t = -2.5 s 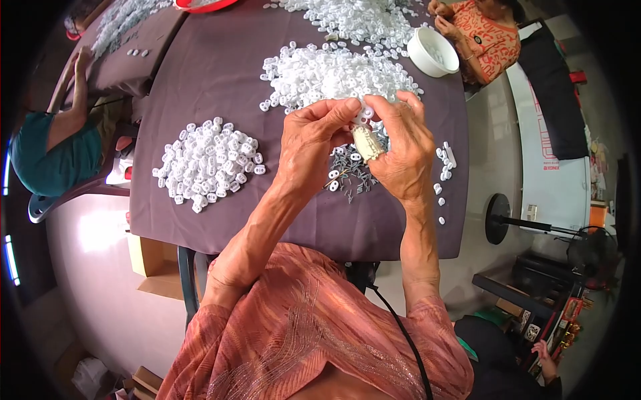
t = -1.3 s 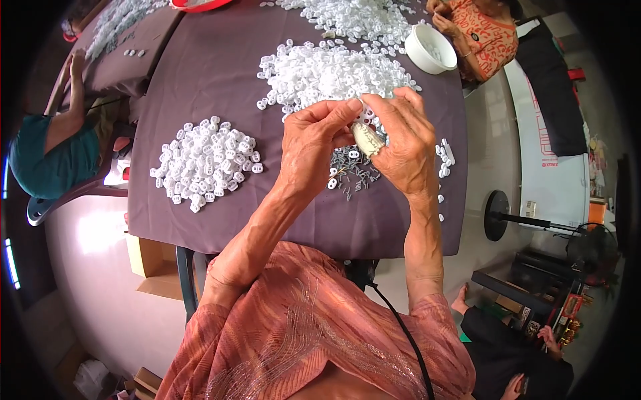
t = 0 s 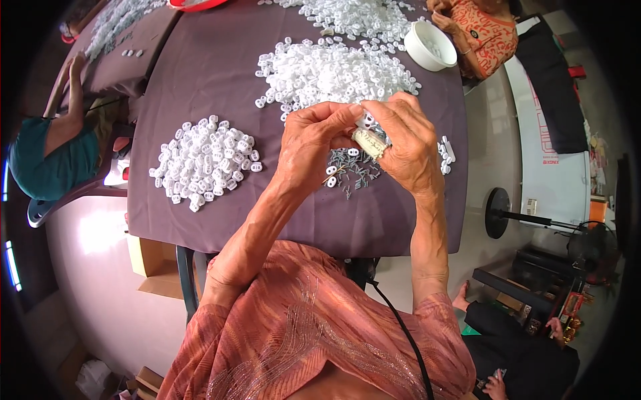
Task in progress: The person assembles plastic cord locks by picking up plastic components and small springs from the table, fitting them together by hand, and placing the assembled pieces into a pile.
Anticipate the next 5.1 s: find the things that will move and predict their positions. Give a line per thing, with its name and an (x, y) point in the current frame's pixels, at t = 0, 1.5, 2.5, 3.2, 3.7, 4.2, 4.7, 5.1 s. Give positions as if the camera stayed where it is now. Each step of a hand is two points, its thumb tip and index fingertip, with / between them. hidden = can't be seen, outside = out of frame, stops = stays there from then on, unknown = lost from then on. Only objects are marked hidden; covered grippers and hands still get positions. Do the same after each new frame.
left hand: (356, 107)/(360, 116) (358, 111)/(361, 117) (358, 115)/(363, 122) (362, 118)/(368, 123) (358, 118)/(361, 124) (362, 120)/(367, 125) (351, 111)/(361, 116) (354, 111)/(360, 113)
right hand: (362, 128)/(370, 104) (369, 132)/(369, 106) (365, 133)/(371, 110) (371, 138)/(376, 113) (368, 135)/(371, 111) (375, 138)/(375, 114) (374, 134)/(371, 112) (380, 121)/(374, 116)

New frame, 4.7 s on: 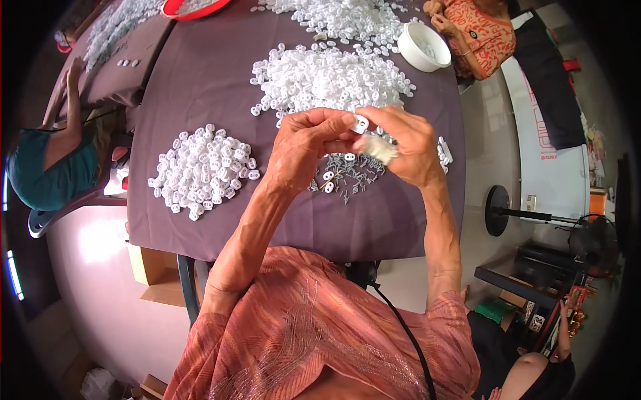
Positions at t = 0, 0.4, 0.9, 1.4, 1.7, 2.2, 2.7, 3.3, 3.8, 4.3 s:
right hand: (370, 139)/(366, 116) (376, 125)/(370, 120) (371, 128)/(366, 120) (368, 123)/(360, 118) (368, 123)/(358, 120) (366, 125)/(356, 123) (364, 133)/(360, 117) (367, 144)/(369, 121) (369, 143)/(369, 120) (367, 125)/(359, 119)

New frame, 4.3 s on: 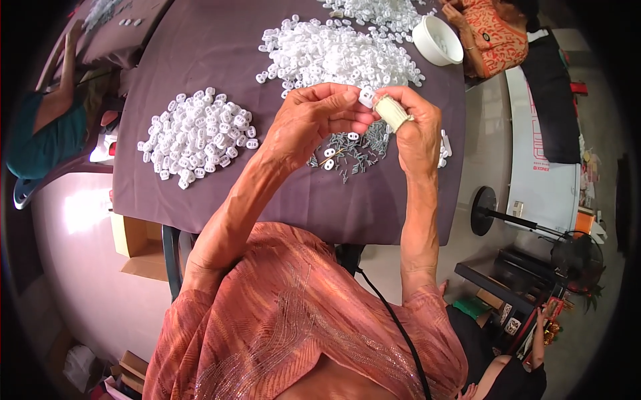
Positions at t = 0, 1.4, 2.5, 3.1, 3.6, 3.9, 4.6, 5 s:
white plastic cord lock: (368, 97) (389, 111) (378, 118) (380, 130) (380, 131) (379, 127) (429, 188) (433, 195)
left hand: (353, 93)/(361, 99) (372, 106)/(381, 108) (363, 101)/(369, 110) (368, 133)/(372, 120) (366, 136)/(371, 123) (365, 133)/(365, 132) (328, 159)/(324, 157) (295, 170)/(294, 162)
right hand: (383, 105)/(374, 99) (408, 118)/(402, 106) (393, 114)/(382, 116) (384, 128)/(374, 129) (384, 131)/(373, 130) (385, 131)/(377, 126) (434, 193)/(431, 191) (402, 169)/(401, 158)

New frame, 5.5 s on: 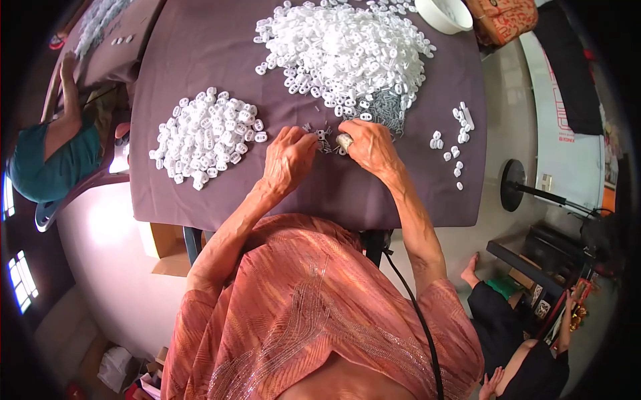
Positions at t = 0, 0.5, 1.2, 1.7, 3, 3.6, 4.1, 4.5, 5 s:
white two-hole cord lock plunger: hidden hidden hidden hidden hidden hidden (361, 57) (381, 66) (375, 67)
left hand: (315, 145)/(315, 139) (313, 113)/(316, 104) (328, 126)/(330, 132) (323, 105)/(326, 85) (303, 93)/(309, 88) (316, 87)/(313, 82) (355, 62)/(359, 56) (375, 73)/(379, 71) (370, 76)/(373, 72)
right hand: (348, 136)/(343, 128) (336, 132)/(339, 130) (344, 130)/(335, 122) (362, 132)/(359, 126) (368, 123)/(363, 120) (369, 121)/(362, 118) (405, 82)/(389, 67) (419, 85)/(406, 67) (407, 81)/(400, 65)

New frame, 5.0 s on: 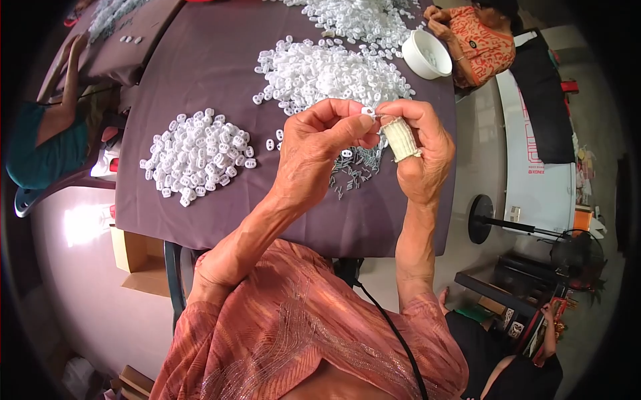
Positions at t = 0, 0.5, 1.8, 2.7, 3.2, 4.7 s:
white two-hole cord lock plunger: (368, 112) (369, 117) (293, 69) (287, 71) (336, 99) (350, 96)
white cord lock housing: hidden hidden hidden hidden (360, 98) (376, 95)
left hand: (363, 120)/(364, 116) (365, 125)/(370, 120) (280, 73)/(294, 72) (278, 73)/(287, 73) (337, 104)/(339, 99) (354, 104)/(353, 98)
right hand: (392, 125)/(388, 112) (391, 128)/(390, 116) (334, 127)/(324, 121) (271, 149)/(272, 150) (375, 106)/(365, 88) (385, 106)/(382, 100)

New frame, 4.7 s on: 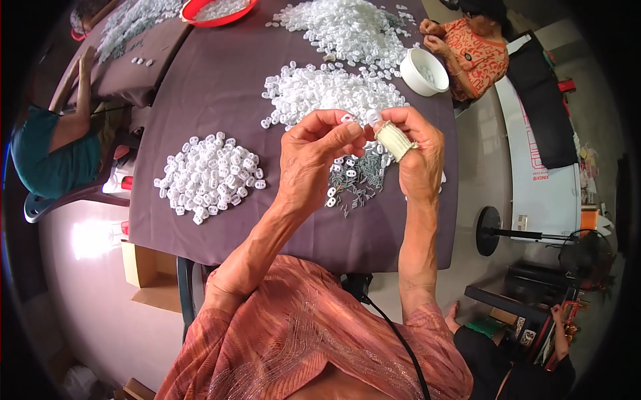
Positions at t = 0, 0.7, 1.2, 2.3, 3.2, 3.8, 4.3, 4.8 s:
white two-hole cord lock plunger: (348, 119) (364, 127) hidden hidden hidden hidden hidden hidden
white cord lock housing: (372, 117) (372, 129) (388, 121) (381, 123) (375, 123) (371, 121) (370, 121) (365, 121)
left hand: (352, 126)/(351, 121) (351, 125)/(359, 123) (366, 132)/(371, 131) (369, 133)/(374, 133) (363, 130)/(369, 133) (362, 130)/(366, 132) stops
right hand: (380, 127)/(377, 121) (384, 143)/(384, 130) (401, 125)/(391, 123) (394, 127)/(385, 123) (387, 129)/(380, 121) (385, 128)/(378, 122) (383, 129)/(377, 124) (378, 130)/(373, 118)

